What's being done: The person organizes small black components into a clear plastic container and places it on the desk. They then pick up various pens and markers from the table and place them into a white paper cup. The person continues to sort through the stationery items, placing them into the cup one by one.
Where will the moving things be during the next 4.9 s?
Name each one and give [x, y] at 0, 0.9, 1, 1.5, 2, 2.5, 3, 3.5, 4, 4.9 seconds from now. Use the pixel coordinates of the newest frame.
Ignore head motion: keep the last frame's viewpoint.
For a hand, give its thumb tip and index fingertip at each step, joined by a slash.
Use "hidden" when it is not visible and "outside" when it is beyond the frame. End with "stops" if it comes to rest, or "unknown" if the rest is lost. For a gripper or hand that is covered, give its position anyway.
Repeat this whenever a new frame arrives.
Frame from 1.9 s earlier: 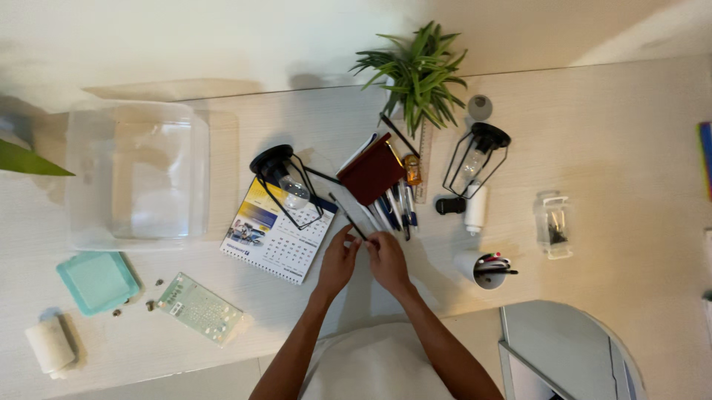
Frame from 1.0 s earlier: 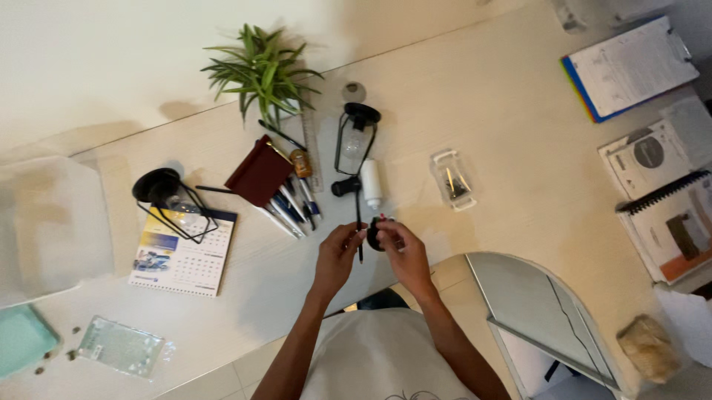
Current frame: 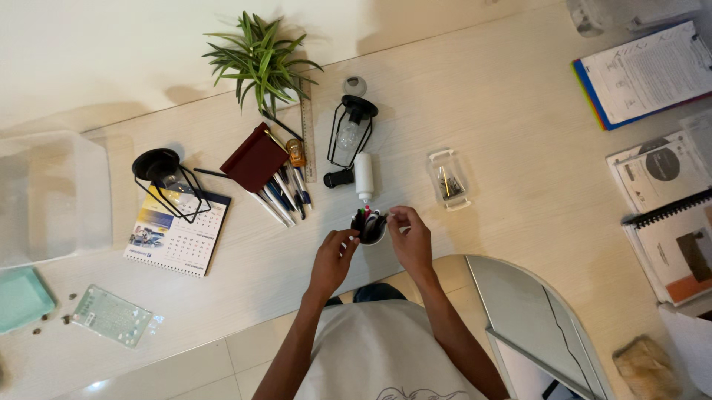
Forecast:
white pen: [270, 210] [270, 210] [270, 210] [270, 210] [269, 234] [264, 245] [267, 238] [336, 237] [367, 233] [349, 215]
white pen: [279, 206] [279, 206] [279, 206] [279, 206] [276, 228] [270, 239] [283, 228] [353, 225] [392, 225] [399, 215]
left hand: [357, 240]/[357, 232] [277, 237]/[279, 233] [265, 236]/[267, 231] [246, 235]/[250, 231] [267, 245]/[272, 244] [273, 250]/[277, 260] [278, 245]/[284, 249] [342, 241]/[345, 243] [369, 247]/[372, 245] [359, 225]/[352, 224]
right hand: [389, 218]/[392, 210] [300, 237]/[299, 230] [289, 235]/[291, 226] [276, 226]/[278, 210] [281, 249]/[280, 238] [276, 260]/[275, 250] [281, 258]/[281, 247] [354, 234]/[367, 206] [394, 225]/[414, 196] [402, 215]/[427, 191]

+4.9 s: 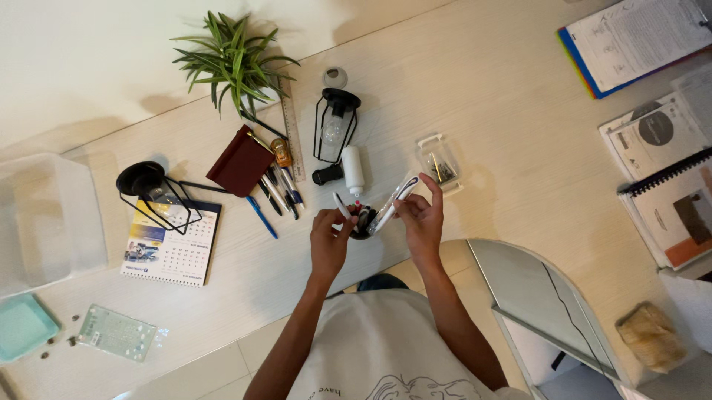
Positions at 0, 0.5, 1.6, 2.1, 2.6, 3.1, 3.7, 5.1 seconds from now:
white pen: [394, 203] [389, 205] [373, 210] hidden hidden hidden hidden hidden
blue pen: [263, 217] [263, 217] [263, 217] [263, 217] [263, 217] [263, 217] [267, 210] [289, 225]
black pencil: [204, 187] [204, 187] [204, 187] [204, 187] [204, 187] [204, 187] [204, 187] [242, 213]
left hand: [355, 217]/[348, 217] [349, 217]/[334, 202] [351, 226]/[343, 214] [351, 226]/[343, 215] [322, 226]/[315, 219] [270, 243]/[265, 238] [237, 222]/[231, 209] [254, 214]/[252, 205]
right hand: [396, 203]/[420, 175] [387, 206]/[409, 176] [373, 213]/[380, 196] [374, 215]/[375, 210] [348, 210]/[347, 202] [290, 229]/[285, 222] [270, 222]/[266, 208] [291, 230]/[291, 212]

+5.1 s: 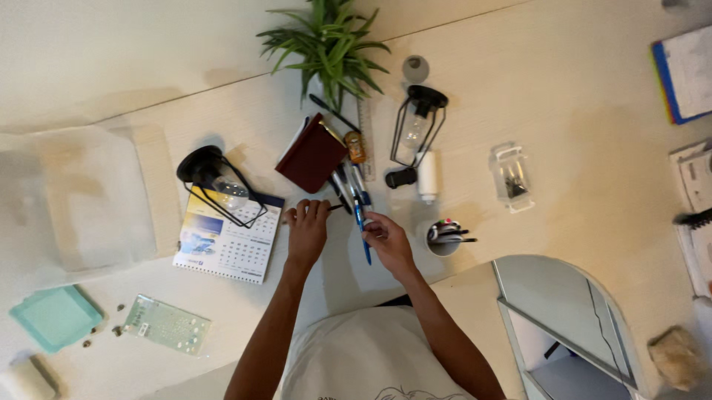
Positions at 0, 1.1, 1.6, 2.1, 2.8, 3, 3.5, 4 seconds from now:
blue pen: [363, 230] [481, 227] [467, 225] hidden hidden hidden hidden hidden
black pencil: [317, 212] [423, 244] [423, 246] [425, 247] [455, 248] [457, 241] [499, 234] [472, 235]
left hand: [327, 213]/[326, 203] [430, 232]/[426, 215] [428, 233]/[423, 219] [428, 233]/[426, 221] [453, 240]/[448, 220] [451, 237]/[445, 218] [437, 239]/[435, 225] [440, 243]/[439, 231]
right hand: [365, 235]/[365, 215] [481, 227]/[495, 205] [467, 223]/[470, 213] [463, 228]/[462, 218] [476, 248]/[474, 235] [465, 270]/[466, 242] [508, 235]/[500, 226] [471, 238]/[471, 227]

